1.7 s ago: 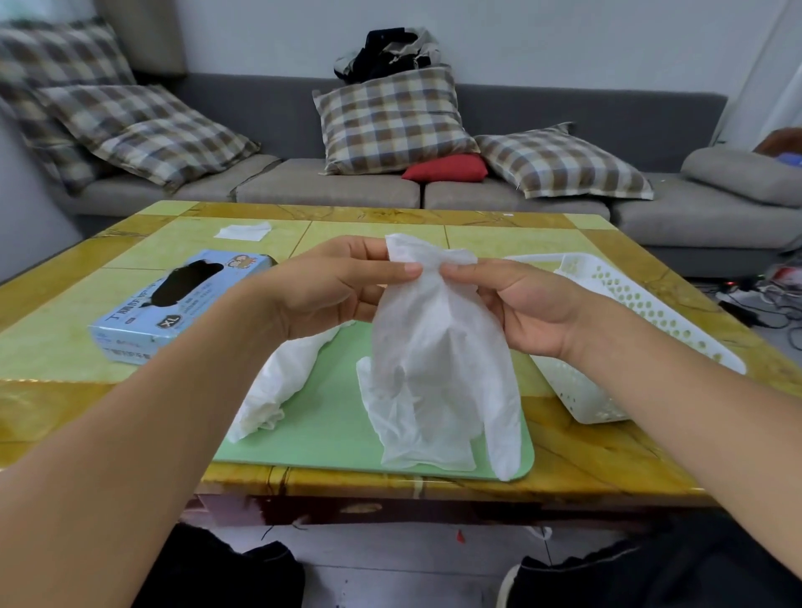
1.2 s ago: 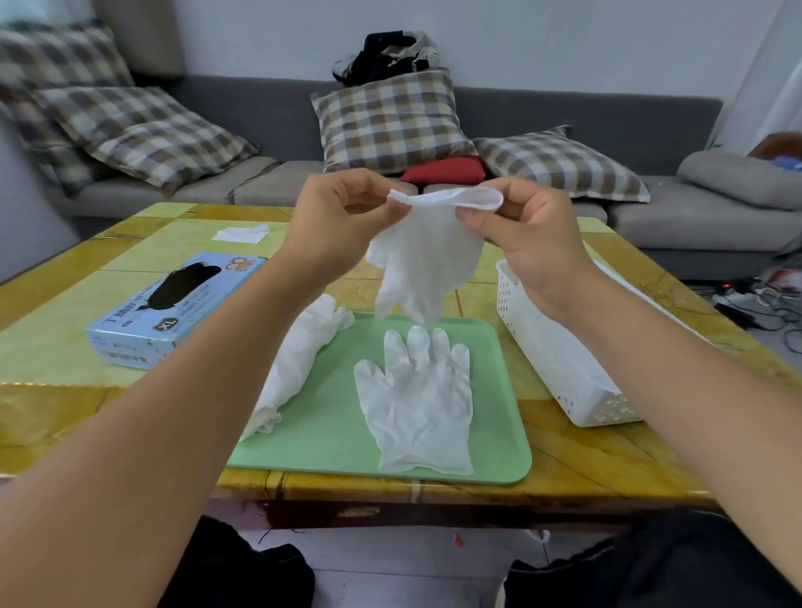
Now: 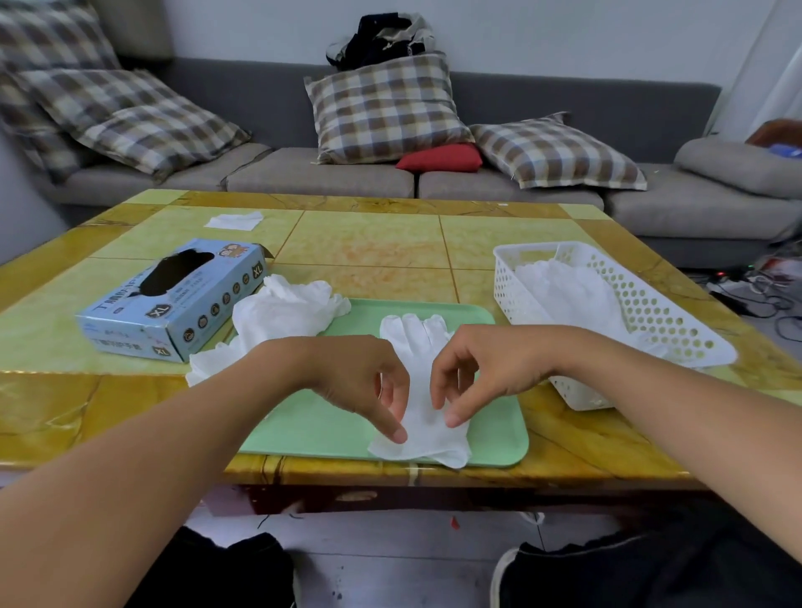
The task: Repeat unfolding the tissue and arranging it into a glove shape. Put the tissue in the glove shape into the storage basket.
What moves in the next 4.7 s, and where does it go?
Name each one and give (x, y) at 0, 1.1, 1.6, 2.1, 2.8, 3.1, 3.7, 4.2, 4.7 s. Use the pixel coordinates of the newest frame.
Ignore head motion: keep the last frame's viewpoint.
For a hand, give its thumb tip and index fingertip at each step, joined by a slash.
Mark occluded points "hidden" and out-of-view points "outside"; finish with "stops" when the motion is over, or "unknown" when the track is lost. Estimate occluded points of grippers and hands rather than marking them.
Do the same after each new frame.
white glove-shaped tissue: (420, 399) (422, 394) (452, 326) (535, 265) (655, 158) (600, 288) (616, 309) (580, 299) (592, 319)
white glove-shaped tissue: (421, 389) (419, 378) (449, 320) (519, 259) (634, 153) (583, 283) (597, 308) (569, 296) (579, 313)
left hand: (410, 438)/(401, 419) (409, 451)/(407, 427) (430, 267)/(432, 278) (508, 180)/(523, 189) (607, 135)/(603, 152) (571, 276)/(557, 280) (607, 338)/(597, 372) (603, 352)/(576, 371) (576, 327)/(553, 327)
right hand: (441, 420)/(436, 405) (447, 449)/(434, 434) (476, 257)/(461, 267) (558, 199)/(533, 209) (668, 128)/(662, 118) (615, 285)/(608, 266) (629, 299)/(642, 347) (587, 319)/(585, 244) (628, 371)/(585, 328)

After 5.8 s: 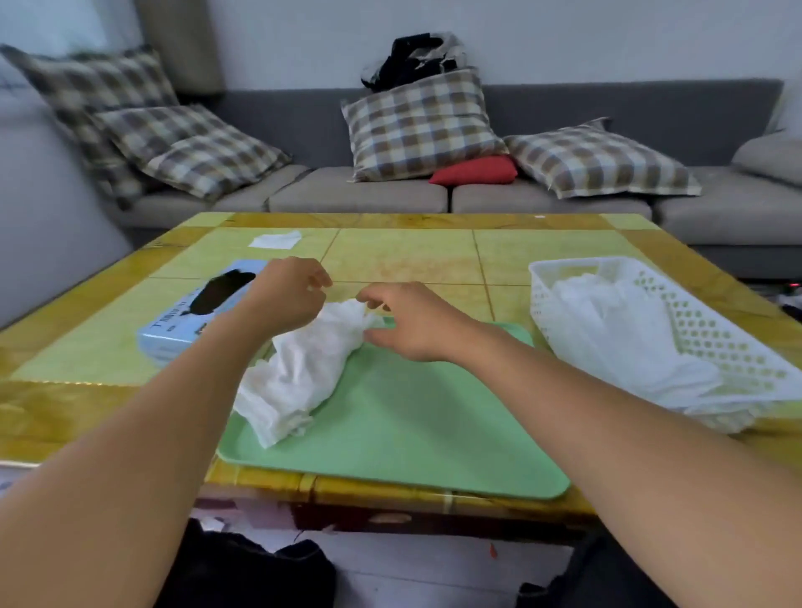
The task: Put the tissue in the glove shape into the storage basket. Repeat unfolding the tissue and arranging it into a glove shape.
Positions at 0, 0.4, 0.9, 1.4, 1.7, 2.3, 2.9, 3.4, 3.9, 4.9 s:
white glove-shaped tissue: hidden (294, 356) (322, 362) (441, 303) (453, 320) (475, 362) (463, 356) (454, 311) (441, 415) (436, 399)
left hand: (322, 291)/(338, 285) (287, 358)/(282, 334) (304, 309)/(301, 313) (429, 291)/(436, 265) (459, 247)/(452, 252) (464, 282)/(460, 293) (435, 294)/(438, 308) (435, 301)/(435, 299) (430, 411)/(415, 411) (406, 393)/(391, 350)
right hand: (375, 332)/(367, 301) (284, 373)/(283, 339) (346, 386)/(346, 385) (438, 261)/(406, 273) (471, 253)/(435, 286) (478, 280)/(467, 288) (467, 294)/(462, 306) (467, 318)/(472, 304) (452, 411)/(448, 406) (488, 355)/(494, 348)

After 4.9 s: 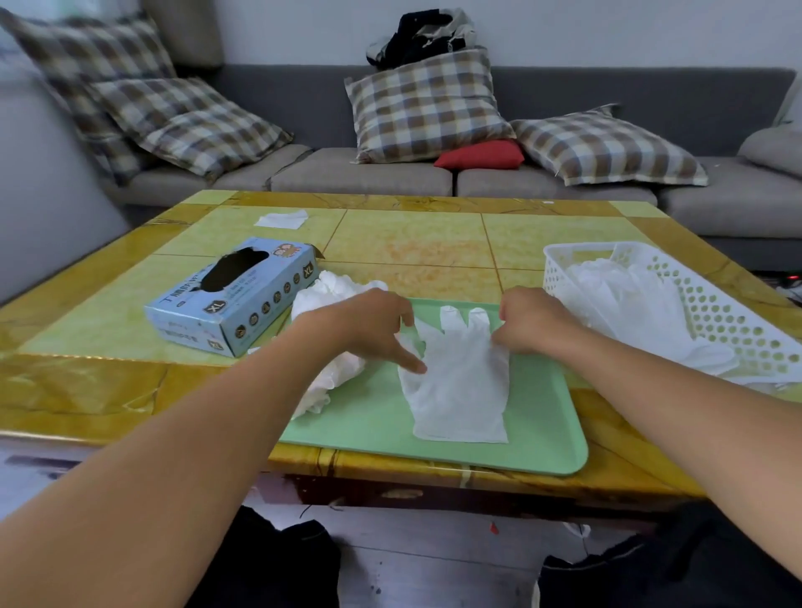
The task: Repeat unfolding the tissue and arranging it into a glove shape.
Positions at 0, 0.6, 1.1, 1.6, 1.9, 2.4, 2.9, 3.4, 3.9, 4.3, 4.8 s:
white glove-shaped tissue: (459, 376) (452, 385) (452, 385) (452, 385) (452, 385) (454, 375) (432, 377) (436, 387) stops
white glove-shaped tissue: hidden (306, 338) (372, 296) (432, 299) (468, 315) (511, 319) (512, 321) (446, 343) (436, 229) (425, 339) (431, 362)
left hand: (426, 370)/(409, 329) (267, 321)/(287, 319) (321, 214)/(336, 257) (430, 247)/(435, 238) (448, 226)/(468, 235) (399, 380)/(414, 340) (379, 355)/(417, 330) (437, 287)/(430, 286) (431, 242)/(427, 235) (402, 373)/(409, 367) (408, 425)/(404, 411)
right hand: (504, 337)/(510, 330) (294, 379)/(296, 378) (385, 250)/(361, 266) (457, 254)/(436, 246) (478, 245)/(450, 243) (503, 252)/(478, 249) (497, 263)/(467, 264) (459, 289)/(442, 282) (454, 244)/(458, 237) (451, 372)/(434, 366) (449, 420)/(440, 406)

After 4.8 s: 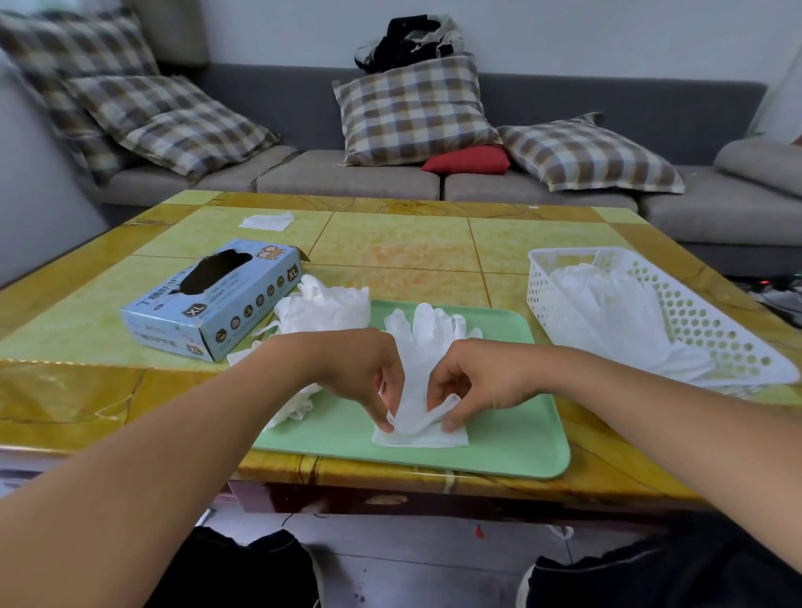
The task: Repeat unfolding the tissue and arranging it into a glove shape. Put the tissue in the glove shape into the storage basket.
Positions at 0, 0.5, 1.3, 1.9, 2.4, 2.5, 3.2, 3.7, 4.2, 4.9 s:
white glove-shaped tissue: (421, 401) (426, 384) (469, 285) (703, 285) (746, 182) (715, 257) (768, 242) (695, 163) (688, 309) (639, 305)
white glove-shaped tissue: (421, 366) (423, 371) (460, 279) (662, 281) (705, 183) (666, 259) (722, 240) (666, 161) (652, 307) (617, 305)
left hand: (397, 430)/(394, 416) (403, 456)/(404, 425) (445, 203)/(457, 206) (628, 177)/(639, 192) (688, 152)/(634, 186) (654, 229)/(616, 249) (729, 127)/(712, 155) (652, 129)/(639, 148) (642, 355)/(639, 351) (624, 327)/(594, 343)
right hand: (439, 425)/(430, 411) (445, 425)/(445, 420) (486, 222)/(466, 225) (687, 182)/(659, 190) (727, 142)/(709, 162) (692, 222)/(671, 242) (768, 149)/(741, 145) (715, 136)/(708, 128) (688, 344)/(679, 334) (606, 348)/(596, 307)

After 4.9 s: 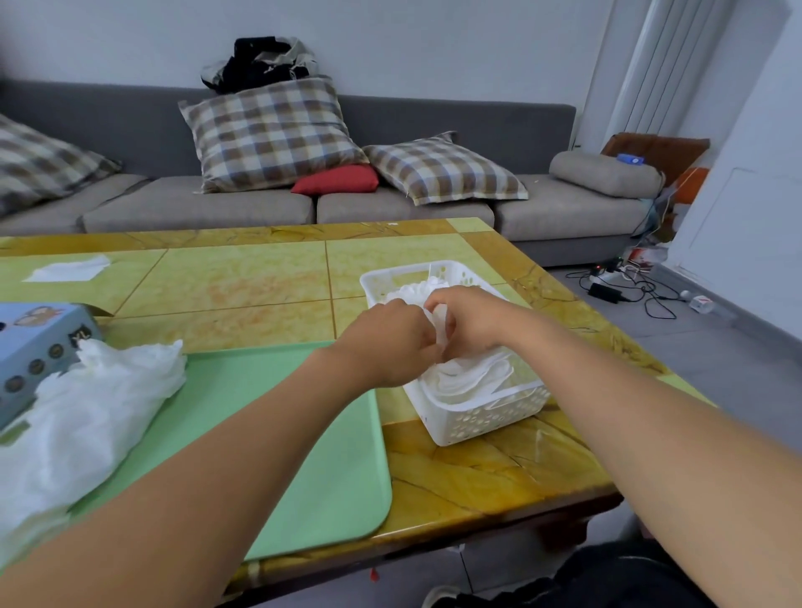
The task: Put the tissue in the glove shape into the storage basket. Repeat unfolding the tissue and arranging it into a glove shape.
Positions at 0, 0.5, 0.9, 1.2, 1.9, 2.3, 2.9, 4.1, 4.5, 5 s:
white glove-shaped tissue: (436, 326) (436, 328) (434, 337) (426, 335) (423, 342) hidden hidden hidden hidden hidden
white glove-shaped tissue: hidden hidden hidden hidden hidden (68, 435) (90, 452) (170, 382) (175, 421) (140, 242)
left hand: (438, 345)/(417, 365) (443, 362)/(411, 332) (438, 383)/(409, 336) (431, 371)/(414, 354) (117, 344)/(147, 341) (36, 399)/(66, 372) (29, 411)/(80, 369) (213, 287)/(199, 313) (203, 308)/(223, 322) (190, 222)/(199, 213)
right hand: (435, 366)/(424, 325) (434, 373)/(420, 292) (444, 394)/(417, 322) (434, 413)/(407, 329) (172, 373)/(175, 356) (85, 455)/(88, 417) (168, 462)/(160, 469) (202, 328)/(208, 319) (232, 310)/(215, 323) (254, 246)/(248, 227)

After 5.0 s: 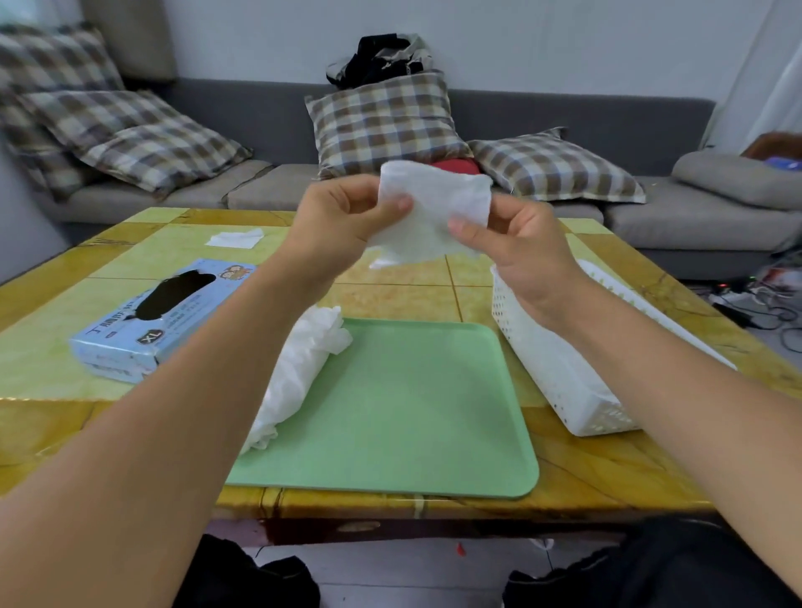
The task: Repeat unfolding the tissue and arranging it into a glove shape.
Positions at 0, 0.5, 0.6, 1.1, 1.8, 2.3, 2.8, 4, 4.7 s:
white glove-shaped tissue: (430, 216) (420, 385) (421, 393) (432, 409) (419, 417) (419, 417) (419, 417) (419, 417) hidden
white glove-shaped tissue: hidden hidden hidden hidden (255, 360) (281, 359) (373, 327) (428, 358) (418, 407)
left hand: (405, 204)/(412, 197) (390, 420)/(407, 419) (395, 433)/(410, 432) (408, 423)/(405, 360) (237, 345)/(252, 336) (229, 338)/(250, 333) (362, 267)/(368, 274) (401, 401)/(408, 392) (372, 402)/(396, 391)
right hand: (451, 228)/(446, 211) (440, 413)/(431, 411) (441, 447)/(427, 435) (476, 363)/(477, 359) (234, 418)/(252, 394) (306, 351)/(294, 364) (425, 209)/(348, 272) (446, 385)/(441, 386) (465, 444)/(441, 446)

